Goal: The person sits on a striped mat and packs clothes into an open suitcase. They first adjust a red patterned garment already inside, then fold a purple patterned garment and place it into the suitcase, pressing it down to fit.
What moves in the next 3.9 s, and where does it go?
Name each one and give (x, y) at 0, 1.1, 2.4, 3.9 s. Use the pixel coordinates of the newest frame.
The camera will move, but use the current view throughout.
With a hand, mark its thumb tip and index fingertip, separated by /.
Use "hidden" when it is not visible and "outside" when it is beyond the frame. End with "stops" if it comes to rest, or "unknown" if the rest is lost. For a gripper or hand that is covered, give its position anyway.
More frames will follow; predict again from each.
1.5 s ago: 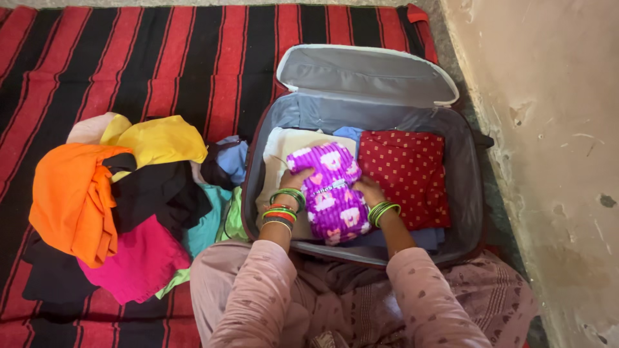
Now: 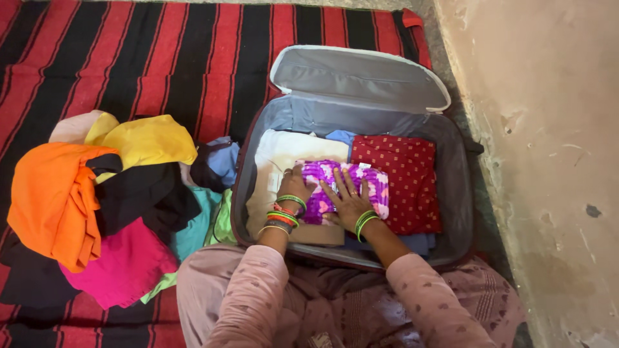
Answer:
left hand: (314, 183)/(299, 163) (311, 166)/(301, 173) (321, 188)/(319, 160) (316, 201)/(315, 177)
right hand: (323, 217)/(322, 181) (363, 187)/(384, 175) (326, 218)/(323, 185) (338, 210)/(344, 180)

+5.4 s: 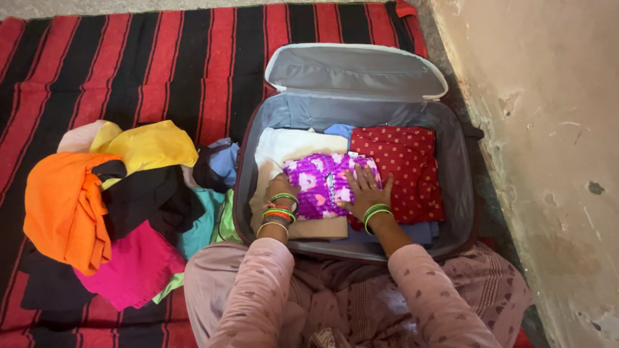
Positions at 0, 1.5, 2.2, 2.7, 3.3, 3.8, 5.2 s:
purple patterned folded garment: (331, 186) (333, 185) (335, 184) (342, 176) (335, 187) (337, 197) (395, 214)
left hand: (297, 188)/(286, 184) (306, 180)/(297, 186) (308, 174)/(307, 174) (315, 177)/(312, 159) (304, 180)/(299, 162) (312, 179)/(295, 164) (357, 226)/(350, 180)
right hand: (339, 203)/(348, 170) (363, 179)/(379, 180) (363, 179)/(363, 180) (374, 172)/(368, 173) (361, 186)/(359, 181) (362, 192)/(363, 189) (426, 216)/(440, 195)

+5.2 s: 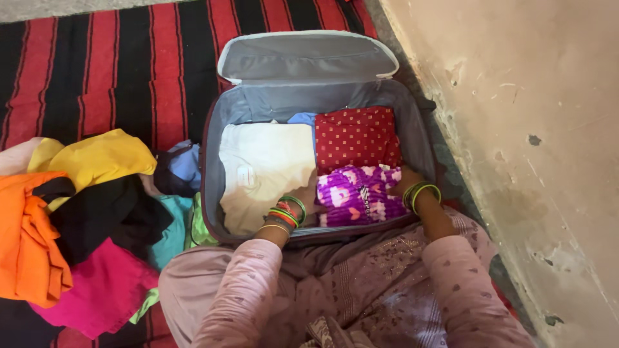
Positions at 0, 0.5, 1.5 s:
left hand: (325, 211)/(312, 169) (332, 218)/(324, 168) (331, 219)/(340, 204)
right hand: (388, 193)/(399, 172) (389, 187)/(399, 163) (380, 175)/(378, 167)

